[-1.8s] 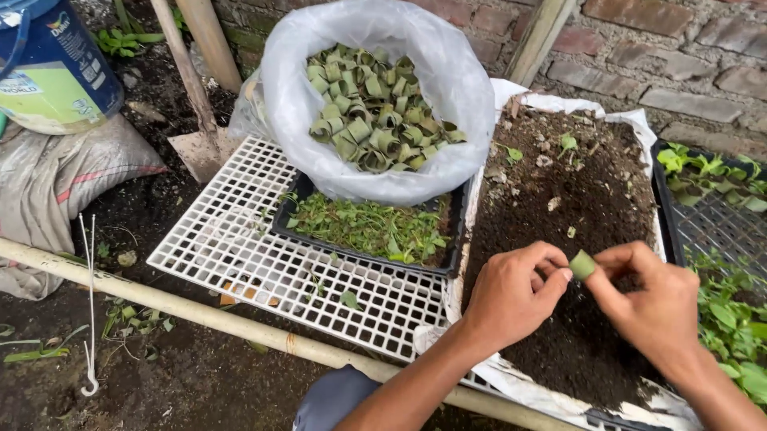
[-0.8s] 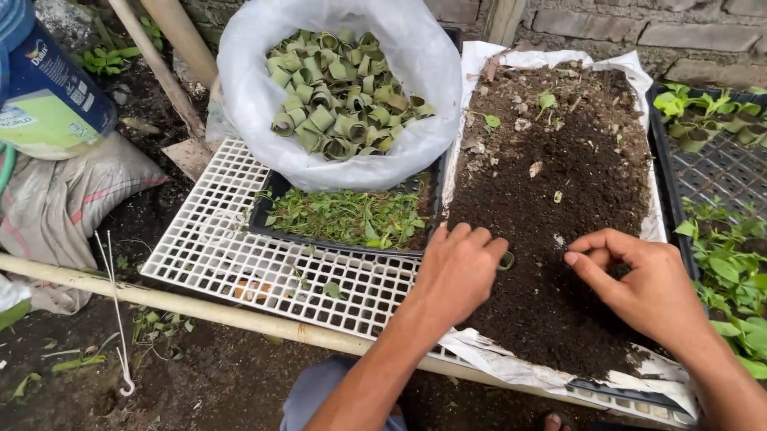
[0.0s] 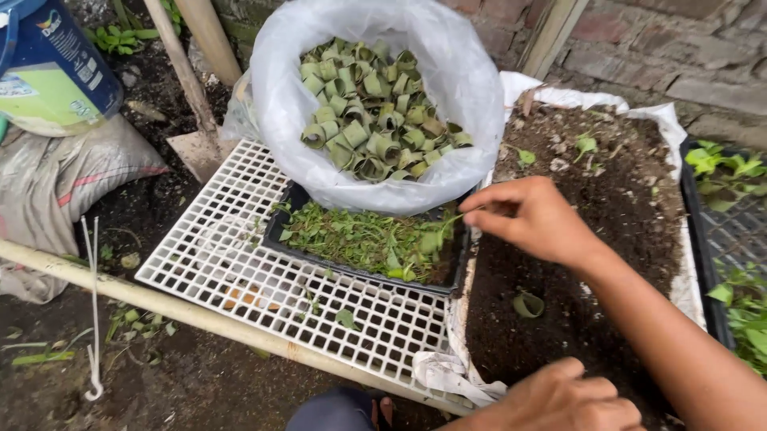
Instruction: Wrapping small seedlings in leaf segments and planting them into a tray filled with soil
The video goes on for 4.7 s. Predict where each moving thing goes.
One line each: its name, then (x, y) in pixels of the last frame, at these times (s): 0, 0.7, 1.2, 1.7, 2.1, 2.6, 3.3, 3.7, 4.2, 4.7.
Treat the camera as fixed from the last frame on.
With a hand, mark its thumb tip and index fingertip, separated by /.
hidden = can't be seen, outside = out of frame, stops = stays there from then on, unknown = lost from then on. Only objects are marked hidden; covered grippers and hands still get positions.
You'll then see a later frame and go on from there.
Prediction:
small round-leaved seedling: (436, 235) (523, 239) (490, 236) (508, 244) (496, 236) (498, 234) (496, 240) (530, 264) (519, 268) (522, 266)
left hand: outside (549, 261)/(555, 247) (501, 236)/(506, 242) (519, 238)/(521, 254) (510, 232)/(510, 250) (516, 225)/(501, 259) (509, 234)/(493, 261) (521, 261)/(527, 274) (506, 273)/(509, 282) (509, 276)/(506, 289)
right hand: (466, 221)/(458, 212) (561, 279)/(559, 266) (526, 246)/(516, 219) (561, 314)/(556, 284) (524, 297)/(511, 281) (519, 301)/(521, 281) (527, 305)/(534, 295) (542, 320)/(546, 302) (556, 325)/(543, 320) (553, 280)/(532, 250)

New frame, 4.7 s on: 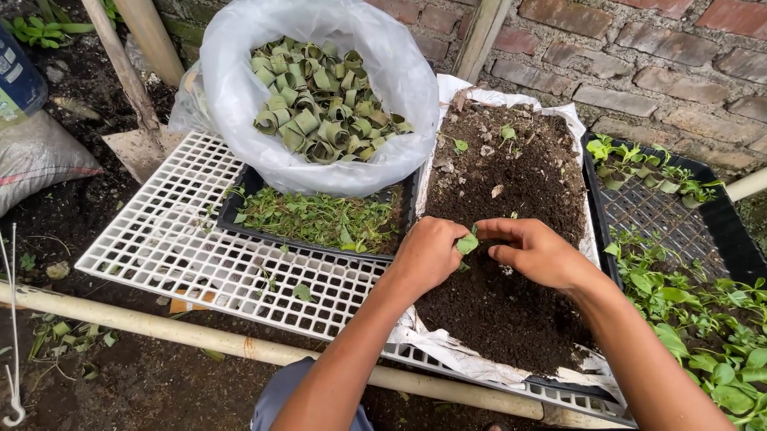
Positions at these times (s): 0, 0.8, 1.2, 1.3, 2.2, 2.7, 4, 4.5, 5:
rolled green leaf ring: (463, 266) (463, 266) (463, 266) (463, 266) (463, 266) (463, 266) (463, 266) (463, 266) (489, 275)
small round-leaved seedling: (467, 242) (464, 244) (463, 247) (462, 245) (469, 269) (461, 251) (446, 255) (468, 247) (483, 249)
left hand: (457, 252)/(455, 263) (453, 247)/(449, 258) (452, 248)/(458, 258) (452, 249)/(459, 255) (463, 267)/(471, 265) (453, 245)/(461, 242) (442, 259)/(441, 260) (462, 255)/(468, 251) (484, 249)/(491, 238)
right hand: (493, 251)/(475, 228) (491, 282)/(468, 267) (481, 269)/(472, 249) (466, 272)/(469, 252) (465, 309)/(472, 288) (483, 277)/(477, 272) (482, 298)/(449, 272) (487, 284)/(475, 239) (475, 287)/(472, 265)

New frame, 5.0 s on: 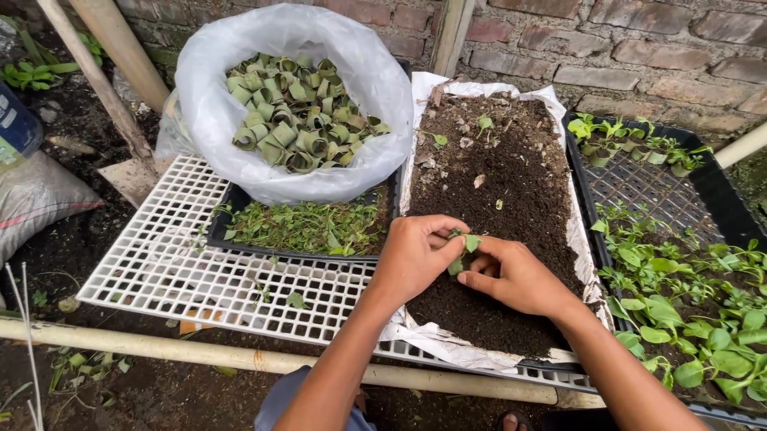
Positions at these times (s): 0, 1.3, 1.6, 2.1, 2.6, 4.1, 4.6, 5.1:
pile of loose seedlings: (304, 227) (304, 227) (304, 227) (304, 227) (304, 227) (325, 225) stops
left hand: (463, 241)/(469, 229) (459, 264)/(465, 243) (460, 264)/(467, 241) (473, 280)/(481, 266) (479, 299)/(483, 260) (480, 301)/(494, 279) (488, 307)/(497, 288) (496, 296)/(512, 265)
right hand: (462, 279)/(458, 258) (630, 226)/(629, 212) (640, 224)/(636, 219) (487, 284)/(511, 283) (355, 234)/(345, 219) (310, 236)/(294, 230) (340, 206)/(337, 203) (322, 209)/(314, 216)

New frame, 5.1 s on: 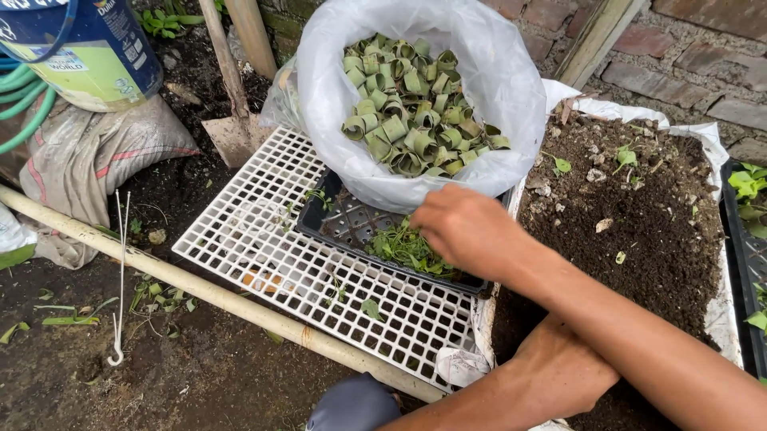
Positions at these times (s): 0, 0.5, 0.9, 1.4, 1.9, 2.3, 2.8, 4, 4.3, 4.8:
small green leafy sprig: hidden (408, 169) (484, 205) hidden hidden hidden hidden hidden hidden hidden
small round-leaved seedling: hidden hidden hidden hidden (423, 174) (553, 208) (582, 269) hidden hidden hidden
rolled green leaf ring: hidden hidden hidden hidden hidden hidden hidden hidden (435, 111) (471, 108)
left hand: (600, 367)/(630, 338) (595, 377)/(616, 363) (593, 378)/(604, 362) (595, 367)/(621, 344) (606, 348)/(607, 327) (551, 257)/(549, 248) (579, 277)/(571, 273) (568, 314)/(582, 278) (567, 314)/(573, 290) (564, 315)/(566, 296)
right hand: (424, 223)/(413, 227) (423, 179)/(413, 176) (499, 208)/(494, 197) (428, 230)/(434, 232) (464, 174)/(453, 165) (568, 229)/(554, 216) (594, 321)/(581, 310) (553, 153)/(563, 175) (434, 121)/(432, 104) (471, 115)/(464, 97)

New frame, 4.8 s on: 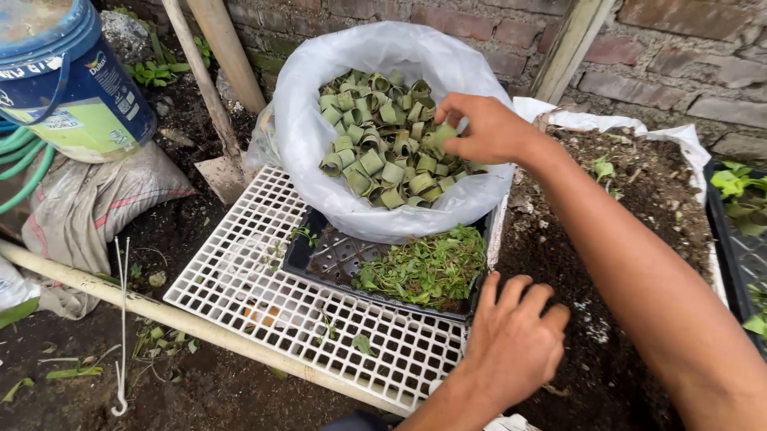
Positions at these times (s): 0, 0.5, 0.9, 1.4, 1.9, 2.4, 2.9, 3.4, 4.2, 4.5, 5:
small round-leaved seedling: hidden (573, 399) (573, 399) (573, 399) (574, 370) (583, 315) (639, 321) (550, 296) (484, 275) (501, 282) (537, 290)
rolled green leaf ring: (442, 139) (611, 339) (624, 381) (618, 334) (624, 332) (573, 337) (573, 337) (573, 337) (573, 337) (575, 336) (598, 322)
left hand: (557, 337)/(558, 316) (583, 347)/(580, 317) (595, 351)/(617, 348) (578, 338)/(568, 298) (516, 325)/(531, 339) (533, 295)/(546, 293) (564, 320)/(564, 308) (521, 270)/(525, 269) (476, 249)/(477, 240) (492, 257)/(489, 246) (519, 267)/(514, 260)
right hand: (446, 144)/(438, 127) (604, 350)/(613, 313) (630, 403)/(612, 344) (623, 349)/(615, 313) (630, 341)/(621, 308) (593, 322)/(578, 301) (591, 312)/(580, 313) (537, 338)/(533, 333) (538, 269)/(538, 267) (576, 353)/(573, 327) (596, 330)/(598, 313)

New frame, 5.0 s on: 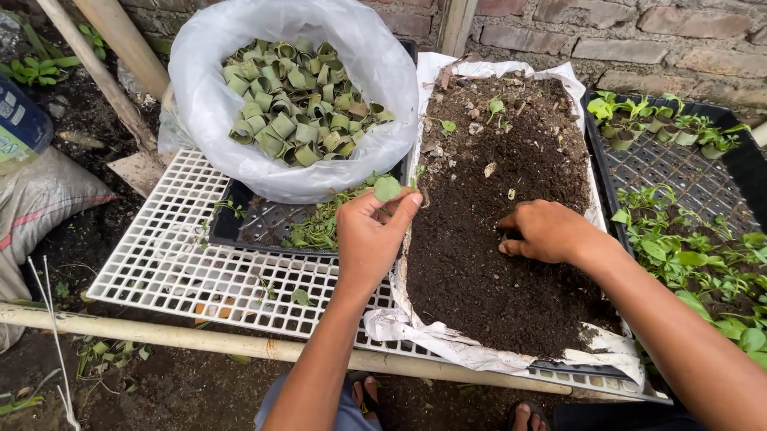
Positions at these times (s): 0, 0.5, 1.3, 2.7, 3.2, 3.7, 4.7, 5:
small round-leaved seedling: (397, 187) (408, 186) (410, 192) (452, 208) (450, 211) (450, 211) (428, 196) (454, 217)
rolled green leaf ring: (505, 239) (512, 238) (448, 243) hidden hidden hidden (438, 233) (460, 253)
left hand: (417, 194)/(415, 190) (423, 195)/(424, 191) (422, 203)/(423, 202) (454, 235)/(459, 230) (451, 233)/(452, 222) (448, 231)/(452, 227) (431, 218)/(433, 215) (450, 242)/(457, 242)
right hand: (504, 247)/(506, 233) (460, 298)/(458, 285) (455, 254)/(437, 231) (495, 197)/(485, 193) (507, 190)/(494, 197) (484, 263)/(457, 249) (458, 280)/(458, 253) (483, 302)/(471, 294)

